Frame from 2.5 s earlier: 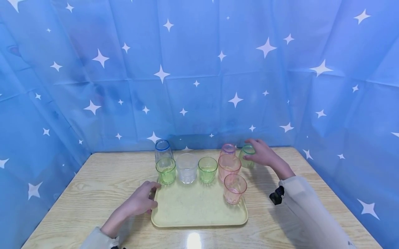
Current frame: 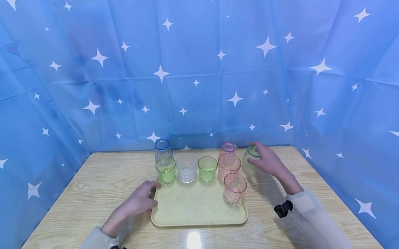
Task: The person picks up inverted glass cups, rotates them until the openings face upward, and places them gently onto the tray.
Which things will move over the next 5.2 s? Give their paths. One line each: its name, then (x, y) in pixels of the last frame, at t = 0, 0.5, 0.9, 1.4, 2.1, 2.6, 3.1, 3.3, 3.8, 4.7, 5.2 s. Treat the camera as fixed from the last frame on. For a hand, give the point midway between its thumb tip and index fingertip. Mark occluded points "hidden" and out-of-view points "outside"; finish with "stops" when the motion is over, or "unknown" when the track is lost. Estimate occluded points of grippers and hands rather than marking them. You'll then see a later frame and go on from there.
green transparent glass cup: (251, 156) (252, 156) (253, 156) (254, 157) (255, 157) (253, 157) (248, 157) (245, 158) (238, 161) (230, 166) (224, 168)
right hand: (254, 151) (256, 151) (256, 152) (257, 152) (259, 152) (257, 152) (252, 152) (249, 153) (243, 157) (236, 162) (232, 165)

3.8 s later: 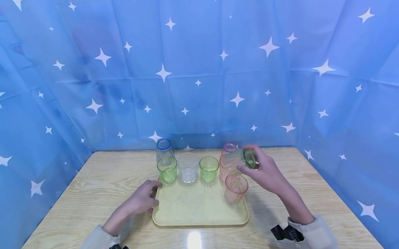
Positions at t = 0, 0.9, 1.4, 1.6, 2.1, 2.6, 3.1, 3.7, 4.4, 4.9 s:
green transparent glass cup: (240, 161) (231, 166) (225, 168) (224, 169) (223, 168) (222, 169) (220, 170) (218, 171) stops
left hand: (163, 195) (166, 194) (168, 193) (167, 192) (172, 188) (188, 179) (198, 173) (208, 167) (212, 168) (212, 168)
right hand: (245, 157) (238, 163) (233, 166) (233, 166) (232, 167) (230, 168) stops

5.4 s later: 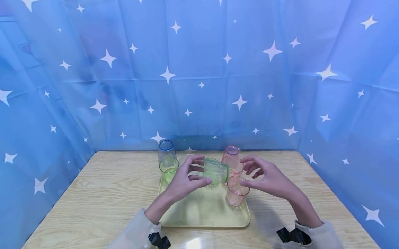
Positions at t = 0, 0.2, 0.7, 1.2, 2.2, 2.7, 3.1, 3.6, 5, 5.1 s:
green transparent glass cup: (215, 172) (215, 172) (214, 172) (213, 174) (210, 179) (212, 186) (212, 189) stops
left hand: (213, 168) (212, 168) (212, 167) (213, 168) (218, 176) (220, 182) (220, 184) (220, 185) (200, 158) (194, 155)
right hand: (245, 173) (251, 175) (253, 186) (248, 195) (246, 199) stops

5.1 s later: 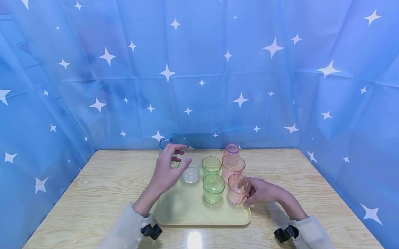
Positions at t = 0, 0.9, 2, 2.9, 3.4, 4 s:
blue transparent glass cup: (165, 145) (165, 145) (167, 150) (162, 149) (157, 146) (155, 144)
left hand: (194, 154) (166, 142) (173, 144) (164, 140) (159, 138) (155, 135)

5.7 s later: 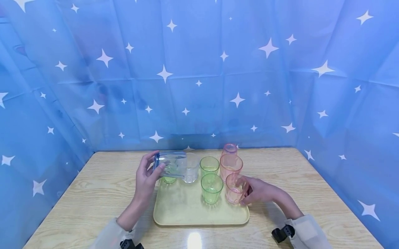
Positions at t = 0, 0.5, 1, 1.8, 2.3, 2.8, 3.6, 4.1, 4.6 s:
blue transparent glass cup: (171, 164) (176, 167) (182, 168) (184, 169) (185, 170) (187, 170) (192, 173) (197, 178) (198, 180)
left hand: (165, 159) (170, 162) (176, 165) (177, 166) (179, 167) (180, 168) (185, 172) (190, 175) (192, 177)
right hand: (244, 196) (244, 195) (245, 196) (250, 192) (253, 181) (239, 172) (219, 174) (213, 178) (213, 180)

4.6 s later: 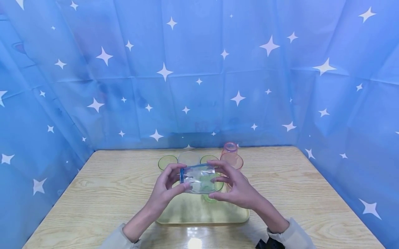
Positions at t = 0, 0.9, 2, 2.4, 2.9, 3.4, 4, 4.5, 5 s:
left hand: (192, 175) (180, 177) (169, 191) (168, 197) (163, 197) stops
right hand: (214, 179) (218, 175) (214, 172) (211, 170) (207, 169) (204, 169) (198, 171) (194, 172) (191, 176)

